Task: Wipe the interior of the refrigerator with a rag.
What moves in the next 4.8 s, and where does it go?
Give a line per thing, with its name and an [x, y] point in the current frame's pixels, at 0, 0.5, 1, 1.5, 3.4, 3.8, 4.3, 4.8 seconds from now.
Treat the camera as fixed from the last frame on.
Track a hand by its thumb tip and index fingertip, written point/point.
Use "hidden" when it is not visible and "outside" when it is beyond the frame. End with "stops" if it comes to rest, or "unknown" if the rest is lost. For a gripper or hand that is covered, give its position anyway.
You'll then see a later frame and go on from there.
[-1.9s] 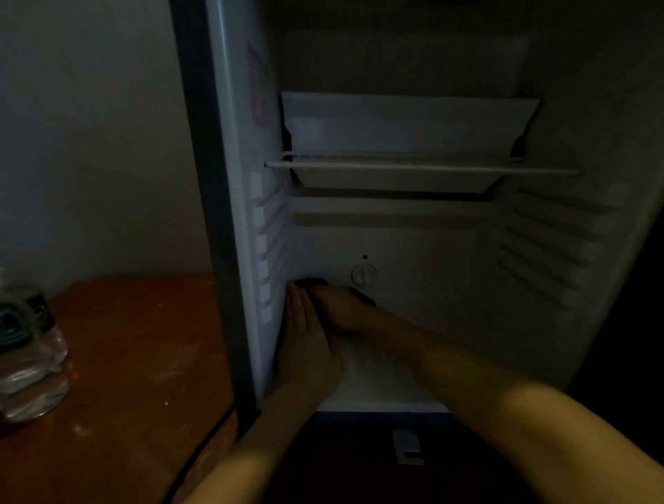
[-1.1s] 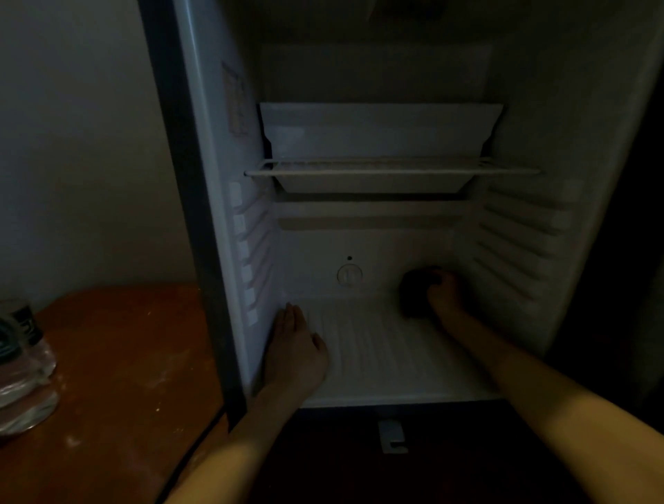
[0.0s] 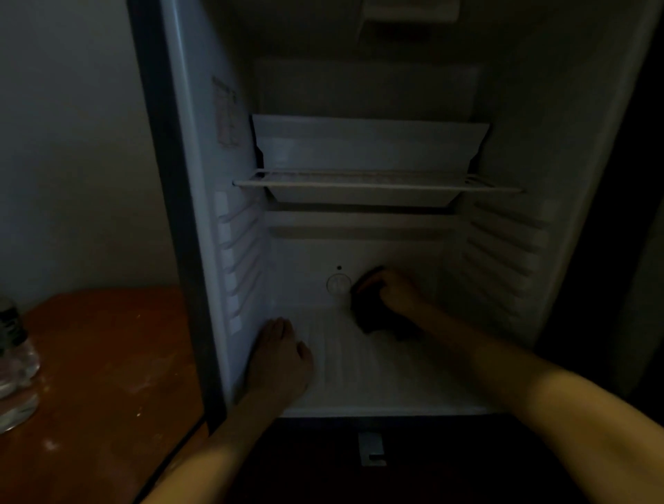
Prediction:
dark brown rag: [371, 303] [362, 305] [285, 303] [393, 304] [395, 227] [294, 233] [426, 232] [307, 248]
left hand: [299, 337]/[282, 312] [299, 336]/[283, 311] [299, 338]/[291, 330] [298, 335]/[284, 320] [300, 334]/[291, 307] [300, 334]/[292, 307] [299, 334]/[292, 308] [302, 339]/[298, 313]
right hand: [372, 298]/[358, 297] [362, 293]/[356, 296] [289, 311]/[290, 304] [391, 306]/[392, 304] [397, 253]/[401, 213] [309, 248]/[294, 225] [400, 247]/[430, 229] [276, 241]/[293, 233]

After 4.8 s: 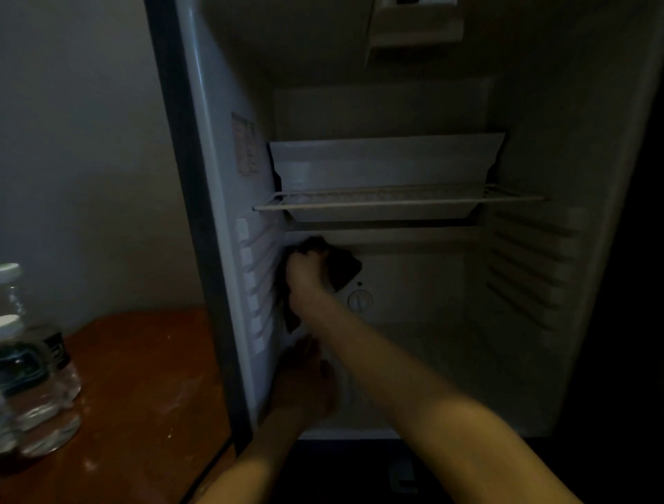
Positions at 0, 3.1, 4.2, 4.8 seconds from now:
dark brown rag: [327, 266] [388, 225] [347, 230] [374, 251]
left hand: [326, 358]/[320, 331] [299, 263]/[300, 201] [304, 265]/[300, 208] [304, 276]/[304, 203]
right hand: [297, 260]/[313, 251] [380, 232]/[366, 212] [315, 247]/[306, 223] [390, 250]/[369, 237]

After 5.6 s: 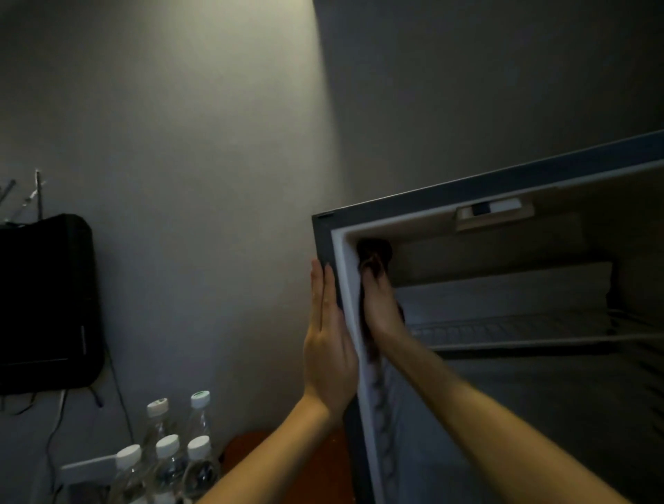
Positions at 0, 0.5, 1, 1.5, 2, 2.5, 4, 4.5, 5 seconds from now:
dark brown rag: [372, 262] [366, 270] [364, 290] [383, 280] [375, 278] [420, 309] [559, 265] [531, 283] [503, 301]
left hand: [348, 304]/[317, 270] [355, 310]/[325, 276] [363, 315]/[328, 276] [343, 321]/[325, 284] [348, 326]/[327, 283] [404, 340]/[392, 301] [412, 343]/[421, 309] unknown
right hand: [366, 266]/[365, 248] [364, 266]/[359, 251] [363, 286]/[350, 261] [379, 264]/[382, 263] [369, 262]/[371, 249] [392, 284]/[383, 286] [558, 259]/[564, 245] unknown

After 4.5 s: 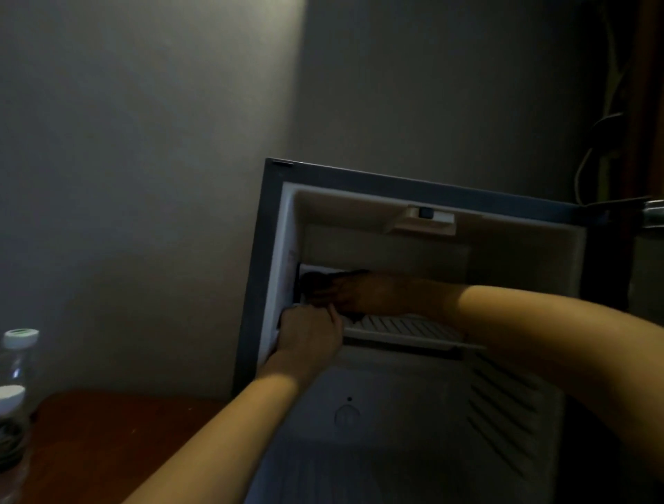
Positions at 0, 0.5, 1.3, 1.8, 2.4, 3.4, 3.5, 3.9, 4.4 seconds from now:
dark brown rag: [425, 292] [402, 301] [453, 317] [350, 307] [400, 316] [500, 288] [508, 336] [506, 329] [461, 275]

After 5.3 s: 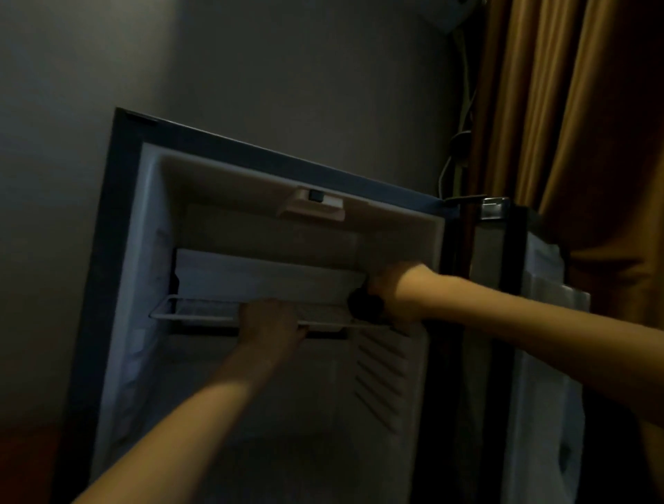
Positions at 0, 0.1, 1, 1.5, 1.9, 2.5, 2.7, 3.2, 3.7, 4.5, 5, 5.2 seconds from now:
dark brown rag: [369, 303] [375, 295] [240, 297] [251, 308] [284, 306] [254, 308] [287, 306] [326, 310] [340, 292] [188, 212] [242, 214] [232, 216]
left hand: [304, 324]/[284, 314] [288, 324]/[275, 312] [191, 346]/[194, 274] [189, 345]/[184, 284] [190, 349]/[184, 286] [190, 346]/[187, 284] [185, 346]/[187, 283] [191, 345]/[189, 281] [200, 303]/[225, 275] [158, 157]/[174, 125] [143, 154]/[175, 124] [149, 152]/[174, 123]
right hand: [370, 299]/[363, 286] [362, 277]/[347, 263] [227, 276]/[212, 267] [263, 302]/[229, 303] [299, 295]/[275, 288] [240, 304]/[223, 305] [292, 292]/[267, 292] [336, 302]/[318, 302] [354, 261]/[339, 264] [212, 191]/[200, 187] [246, 205]/[250, 208] [256, 190]/[242, 180]

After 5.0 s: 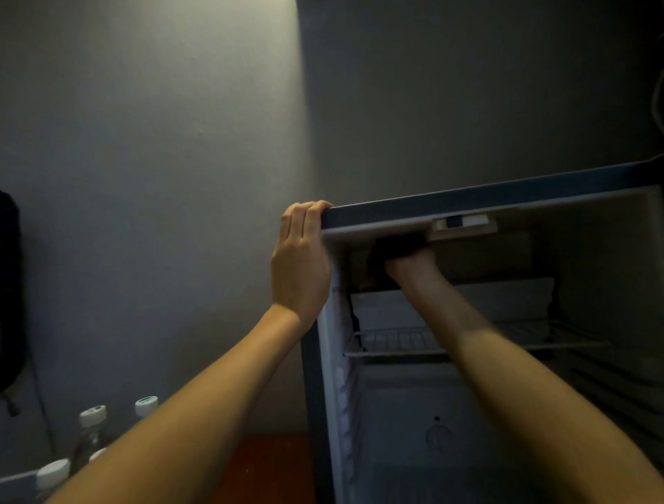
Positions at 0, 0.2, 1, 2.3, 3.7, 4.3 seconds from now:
dark brown rag: [392, 253] [382, 264] [546, 235] [395, 260] [434, 282] outside
left hand: [311, 238]/[324, 208] [314, 235]/[323, 207] [355, 225]/[368, 198] [362, 228]/[367, 199] [355, 233]/[366, 198] outside
right hand: [393, 245]/[398, 244] [396, 236]/[382, 230] [532, 252]/[537, 250] [394, 262]/[403, 250] [460, 275]/[436, 265] [584, 476]/[581, 447]

